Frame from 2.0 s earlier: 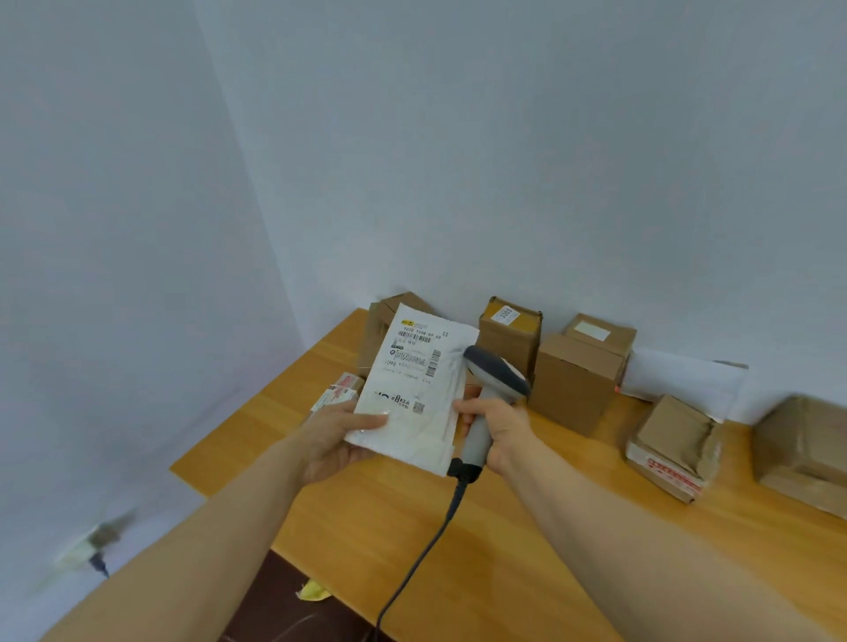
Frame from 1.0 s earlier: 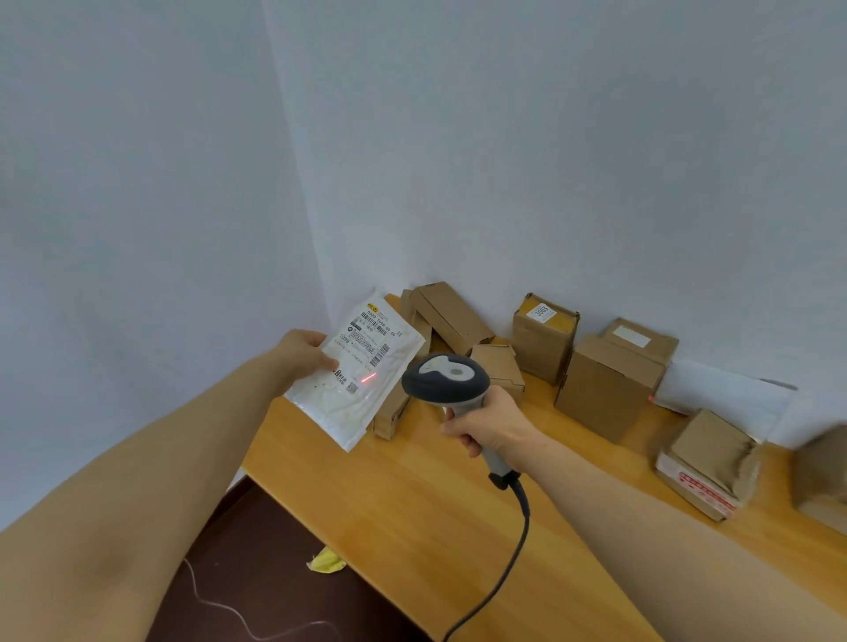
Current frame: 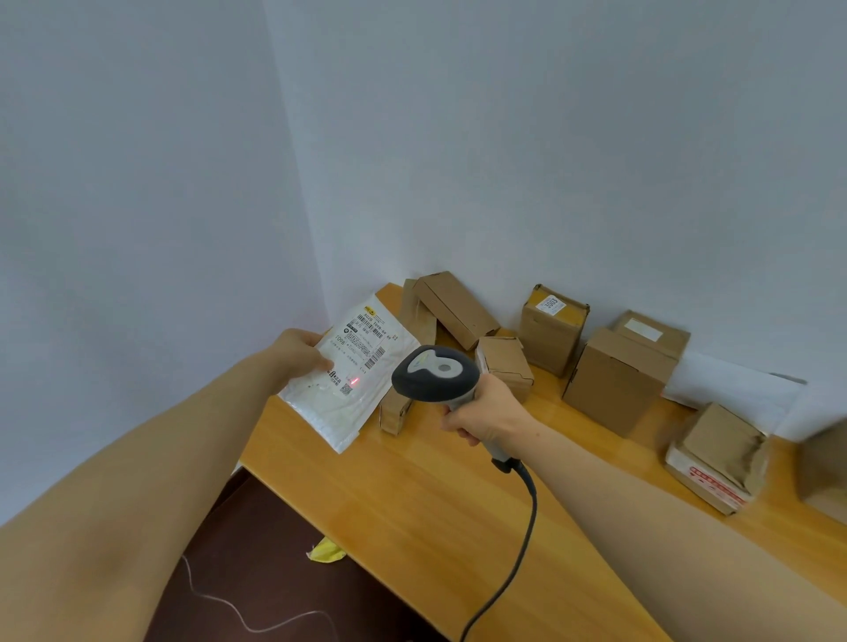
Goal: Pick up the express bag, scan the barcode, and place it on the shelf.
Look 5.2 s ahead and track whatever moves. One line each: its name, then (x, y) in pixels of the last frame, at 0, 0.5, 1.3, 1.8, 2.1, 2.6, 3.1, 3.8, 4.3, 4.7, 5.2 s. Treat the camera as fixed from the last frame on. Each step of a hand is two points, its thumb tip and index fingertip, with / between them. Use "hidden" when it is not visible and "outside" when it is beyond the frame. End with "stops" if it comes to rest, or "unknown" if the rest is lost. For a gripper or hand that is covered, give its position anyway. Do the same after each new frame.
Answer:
white express bag: (349, 373) (345, 382) outside hidden hidden outside outside outside outside outside hidden
gray corded barcode scanner: (457, 397) (447, 401) outside hidden hidden outside outside outside outside outside outside
left hand: (328, 369)/(330, 353) (323, 381)/(323, 377) outside unknown
right hand: (442, 427)/(444, 415) (413, 415)/(421, 399) outside unknown

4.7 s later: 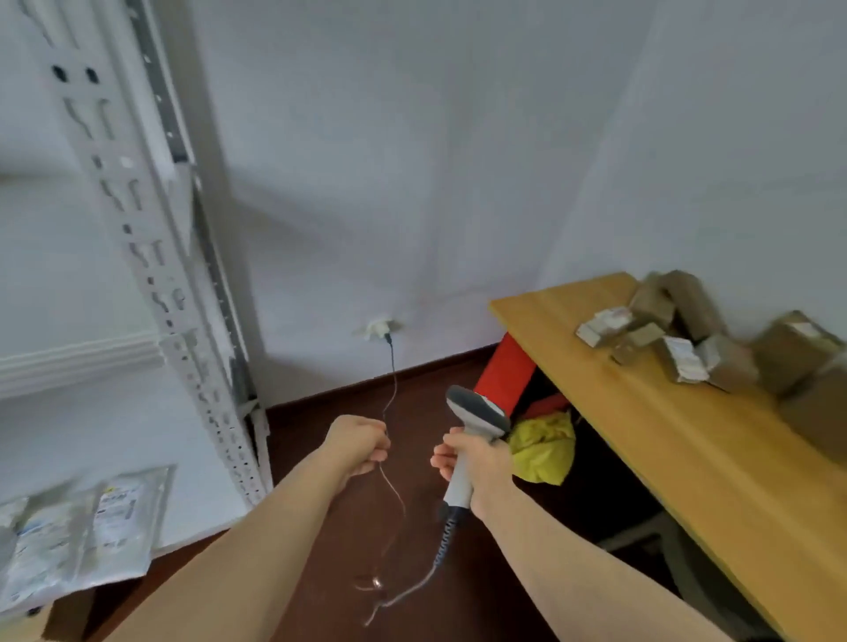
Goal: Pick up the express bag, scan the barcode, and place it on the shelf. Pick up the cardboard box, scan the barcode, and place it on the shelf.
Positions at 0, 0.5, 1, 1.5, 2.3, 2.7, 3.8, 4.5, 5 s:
gray corded barcode scanner: (471, 439) (775, 443) (834, 423) outside outside (844, 505) outside (836, 474) (846, 434)
flat cardboard box with 060 label: (821, 410) (821, 410) (821, 410) (844, 430) (755, 466) (739, 471) (689, 461) (683, 464) (716, 429)
left hand: (384, 449)/(390, 431) (657, 424)/(654, 413) (722, 379)/(717, 376) outside (757, 456)/(801, 431) (756, 461)/(786, 436) (749, 429)/(713, 391) (748, 412)/(691, 418) (764, 399)/(733, 377)
right hand: (442, 446)/(448, 439) (741, 434)/(748, 434) (805, 411)/(811, 410) outside outside (822, 477)/(815, 485) (840, 456)/(846, 460) (808, 450)/(806, 454) (816, 415)/(820, 412)

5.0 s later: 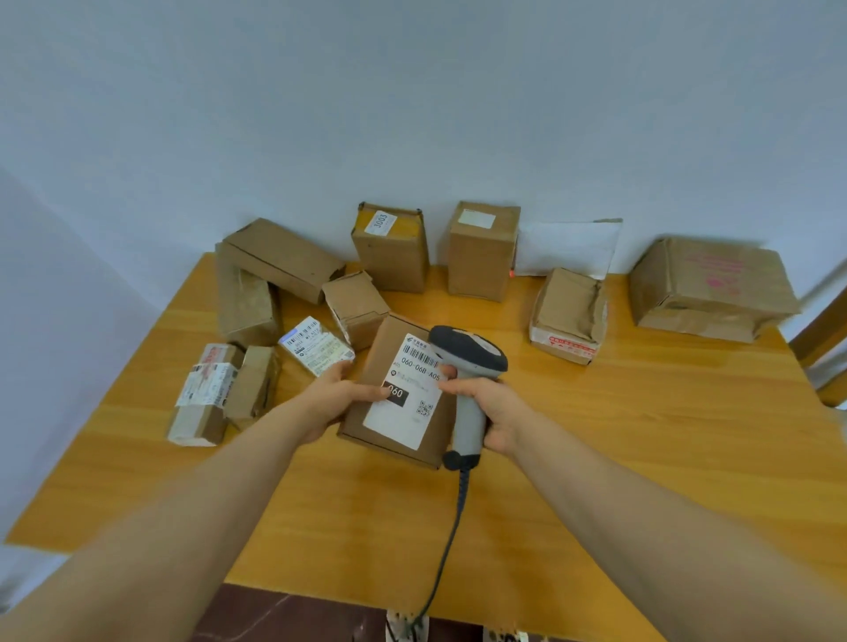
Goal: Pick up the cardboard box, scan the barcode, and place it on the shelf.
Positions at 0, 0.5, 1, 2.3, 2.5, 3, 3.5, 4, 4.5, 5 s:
gray corded barcode scanner: (468, 387) (449, 361) (443, 362) (363, 614) outside hidden hidden hidden hidden hidden
flat cardboard box with 060 label: (402, 392) (345, 339) (325, 339) outside outside hidden hidden hidden hidden hidden
left hand: (388, 398)/(356, 366) (352, 355)/(312, 333) (335, 355)/(297, 332) outside outside unknown
right hand: (434, 387)/(435, 377) (412, 381)/(423, 372) (402, 381)/(417, 374) outside outside unknown

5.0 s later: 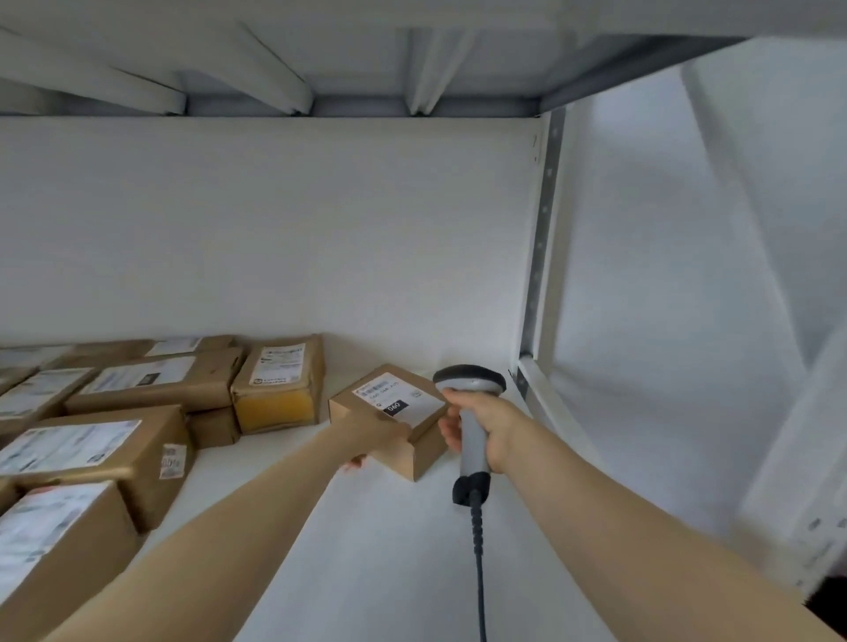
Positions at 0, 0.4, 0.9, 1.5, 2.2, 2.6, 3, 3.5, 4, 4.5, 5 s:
gray corded barcode scanner: (472, 421) (464, 414) (488, 427) (525, 562) hidden hidden hidden hidden hidden hidden hidden
flat cardboard box with 060 label: (390, 418) (386, 406) (364, 379) stops
left hand: (412, 421)/(375, 427) (393, 429)/(407, 391) (363, 405)/(379, 363) (415, 497)/(416, 445) outside unknown
right hand: (435, 392)/(446, 413) (426, 387)/(438, 406) (452, 399)/(463, 416) (470, 528)/(480, 540) unknown

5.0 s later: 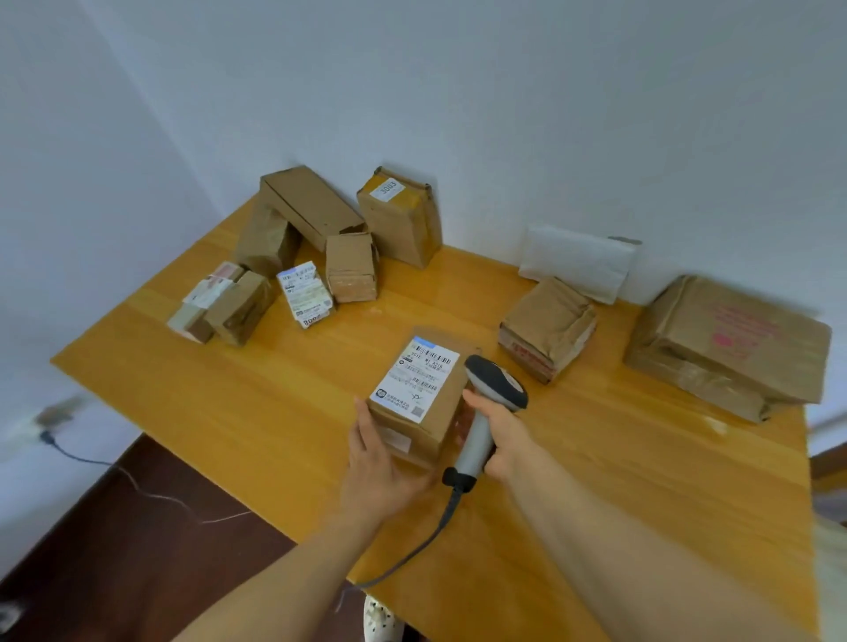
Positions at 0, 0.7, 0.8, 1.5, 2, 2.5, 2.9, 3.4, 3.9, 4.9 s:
gray corded barcode scanner: (484, 413) (450, 388) (428, 367) (252, 329) (226, 332) (207, 341) (237, 368) outside hidden hidden
cardboard box with blue-marked label: (420, 394) (391, 374) (365, 355) (170, 286) (140, 297) (124, 311) (30, 399) outside hidden hidden
left hand: (448, 469)/(357, 394) (371, 386)/(367, 376) (353, 388)/(334, 362) (206, 339)/(185, 319) (179, 349)/(167, 325) (161, 353)/(161, 332) (100, 432)/(115, 414) outside unknown
right hand: (455, 396)/(457, 409) (417, 378)/(424, 381) (392, 360)/(403, 360) (209, 354)/(225, 351) (186, 354)/(203, 353) (163, 360)/(174, 359) (181, 380)/(210, 360) outside unknown

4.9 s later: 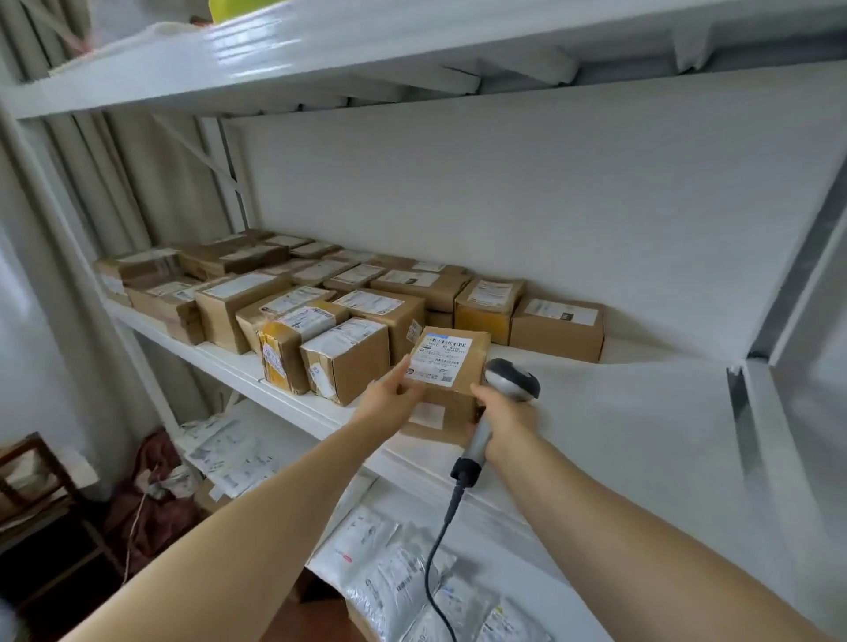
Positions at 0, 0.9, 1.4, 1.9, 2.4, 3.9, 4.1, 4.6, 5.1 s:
gray corded barcode scanner: (496, 410) (501, 432) outside hidden hidden hidden hidden hidden hidden
cardboard box with blue-marked label: (442, 381) (367, 321) (435, 408) hidden hidden hidden hidden hidden hidden
left hand: (424, 384)/(410, 355) (442, 366)/(457, 322) outside unknown
right hand: (465, 381)/(478, 398) (472, 414)/(474, 417) outside unknown

